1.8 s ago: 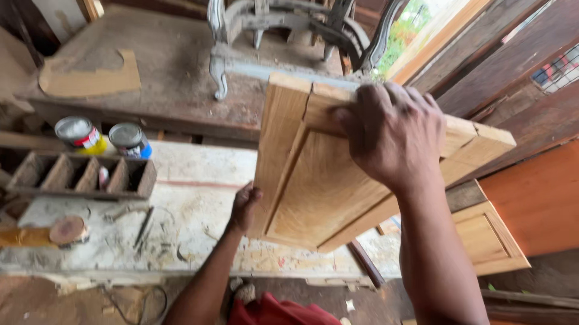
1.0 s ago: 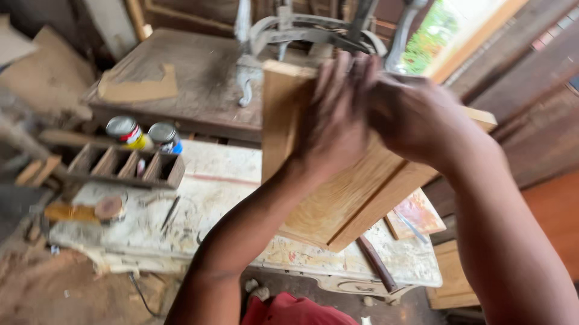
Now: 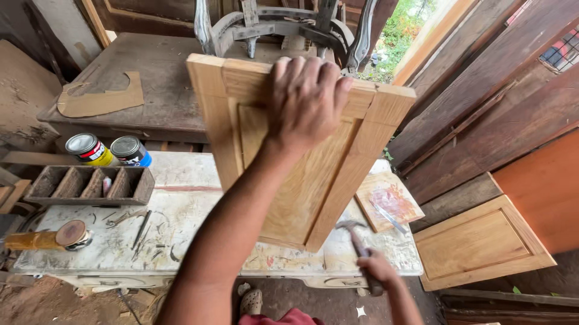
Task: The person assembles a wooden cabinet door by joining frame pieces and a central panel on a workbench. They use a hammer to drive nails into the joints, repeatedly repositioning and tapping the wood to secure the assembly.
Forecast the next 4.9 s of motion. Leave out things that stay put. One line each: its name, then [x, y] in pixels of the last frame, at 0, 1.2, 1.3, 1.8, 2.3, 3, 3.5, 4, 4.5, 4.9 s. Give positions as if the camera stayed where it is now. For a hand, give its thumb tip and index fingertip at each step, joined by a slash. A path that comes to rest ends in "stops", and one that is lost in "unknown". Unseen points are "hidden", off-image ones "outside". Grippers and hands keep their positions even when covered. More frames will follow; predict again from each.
wooden panel cabinet door: [294, 172] [275, 147] [281, 148] [296, 174] [324, 175] [314, 185] [302, 172] [312, 183] [308, 170] [314, 178]
claw hammer with wooden handle: [360, 248] [325, 68] [340, 62] [493, 85] [513, 139] [404, 95] [356, 90] [536, 245] [358, 283] [365, 291]
left hand: [357, 76]/[337, 77] [375, 101]/[370, 94] [382, 105]/[371, 98] [396, 126]/[384, 121] [398, 105]/[374, 100] [323, 124]/[250, 68] [316, 121]/[238, 66] [239, 138]/[246, 137] [225, 137]/[227, 126] [226, 174]/[230, 164]
right hand: [361, 260]/[362, 255] [338, 97]/[333, 14] [345, 108]/[345, 24] [446, 131]/[486, 44] [486, 185]/[527, 109] [426, 148]/[439, 73] [391, 146]/[395, 65] [488, 284]/[495, 274] [359, 303]/[358, 278] [472, 197]/[479, 173]

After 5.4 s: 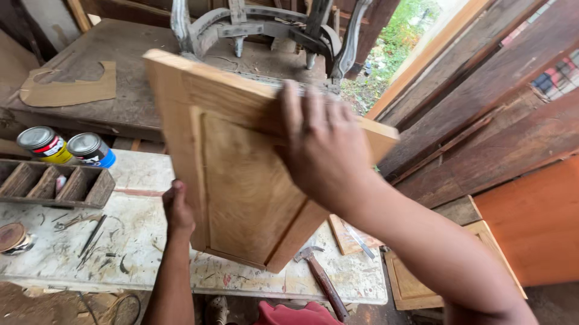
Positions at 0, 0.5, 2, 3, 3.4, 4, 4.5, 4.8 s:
wooden panel cabinet door: [253, 176] [283, 205] [239, 222] [240, 219] [236, 219] [249, 216] [257, 217] [253, 228]
claw hammer with wooden handle: [321, 275] [321, 275] [363, 320] [347, 286] [351, 300] stops
metal putty knife: [359, 241] [359, 241] [359, 241] [359, 241] [359, 241] [384, 248] [355, 275] [333, 295]
left hand: [178, 185]/[185, 199] [262, 149]/[243, 164] [283, 206]/[262, 205] [311, 281]/[311, 237] [313, 279]/[311, 237] [310, 281]/[311, 239] [314, 282]/[314, 239] [319, 283]/[315, 242]
right hand: [279, 144]/[295, 80] [387, 218]/[408, 219] outside [330, 296]/[335, 294] [316, 290]/[317, 292] [387, 278]/[391, 266] [397, 282]/[392, 278] outside

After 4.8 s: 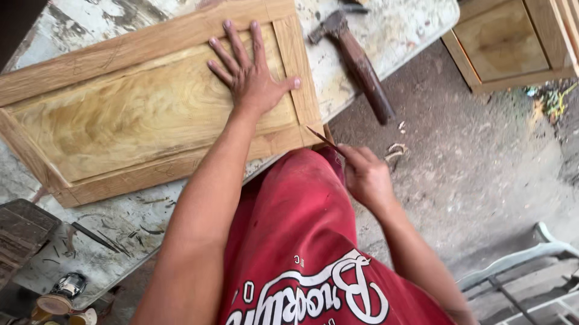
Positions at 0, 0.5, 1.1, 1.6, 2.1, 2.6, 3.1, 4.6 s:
wooden panel cabinet door: [154, 108] [162, 106] [186, 102] [181, 102] [171, 98] [158, 104] [151, 100] [176, 105]
metal putty knife: [327, 142] [358, 139] [319, 155] [323, 151] [316, 153] [313, 141] [318, 127] [299, 145]
right hand: [352, 152]/[344, 139] [359, 164]/[358, 150] [313, 173]/[322, 160] [321, 165]/[323, 155] [321, 176]/[324, 162] [326, 158]/[324, 141] [348, 141]/[331, 128] [307, 168]/[313, 148]

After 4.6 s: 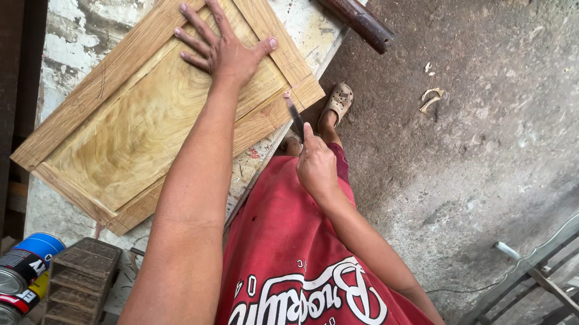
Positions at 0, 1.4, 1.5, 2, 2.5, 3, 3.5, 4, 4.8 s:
wooden panel cabinet door: [167, 113] [127, 135] [117, 120] [127, 130] [144, 131] [159, 132] [150, 130] [127, 116] [120, 109]
metal putty knife: [296, 117] outside outside [284, 4] outside outside outside outside outside
left hand: [274, 46]/outside [268, 65]/[194, 13] [271, 72]/[200, 16] [277, 85]/[209, 27] [279, 87]/[216, 27] [282, 86]/[220, 25] [279, 83]/[216, 22] [265, 65]/outside [248, 28]/outside
right hand: [314, 141]/[315, 118] outside outside outside outside outside outside outside outside

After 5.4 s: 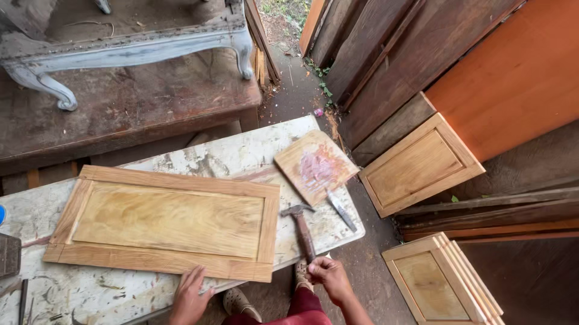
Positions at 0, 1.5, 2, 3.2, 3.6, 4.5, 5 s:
wooden panel cabinet door: [170, 221] [160, 282] [130, 283] [183, 263] [183, 263] [203, 273] [204, 273]
claw hammer with wooden handle: [304, 233] [251, 274] [255, 283] [280, 269] [295, 273] [307, 232] [282, 222]
left hand: [214, 289]/[205, 266] [227, 313]/[176, 321] outside outside [173, 296]/[172, 294] [262, 230]/[260, 228] [261, 231]/[249, 224]
right hand: [311, 265]/[311, 268] [251, 305]/[262, 286] [260, 317]/[263, 305] [273, 289]/[282, 286] [298, 294]/[303, 282] [314, 255]/[316, 238] [302, 236]/[288, 214]

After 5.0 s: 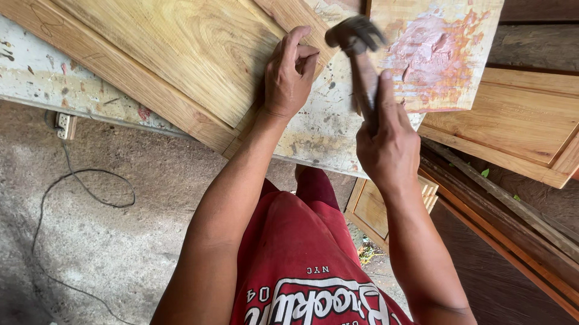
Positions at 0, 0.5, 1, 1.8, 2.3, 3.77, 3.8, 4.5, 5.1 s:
wooden panel cabinet door: [185, 32] [182, 29] [167, 21] [156, 11] outside [148, 11] [148, 7] [152, 11] [173, 0]
claw hammer with wooden handle: [365, 77] [351, 82] [332, 157] [315, 150] [316, 149] [352, 91] [351, 85] [333, 90] [332, 91]
left hand: [314, 53]/[307, 26] [318, 53]/[306, 16] [298, 121]/[282, 44] [294, 116]/[283, 40] [292, 111]/[291, 28] [284, 108]/[294, 31] [285, 109]/[295, 32] [284, 113]/[291, 30] [273, 107]/[278, 23]
right hand: [372, 123]/[392, 80] [367, 133]/[389, 82] [312, 185]/[324, 170] [297, 164]/[305, 156] [299, 156]/[308, 147] [349, 116]/[345, 69] [348, 116]/[350, 72] [334, 116]/[340, 78] [331, 131]/[338, 92]

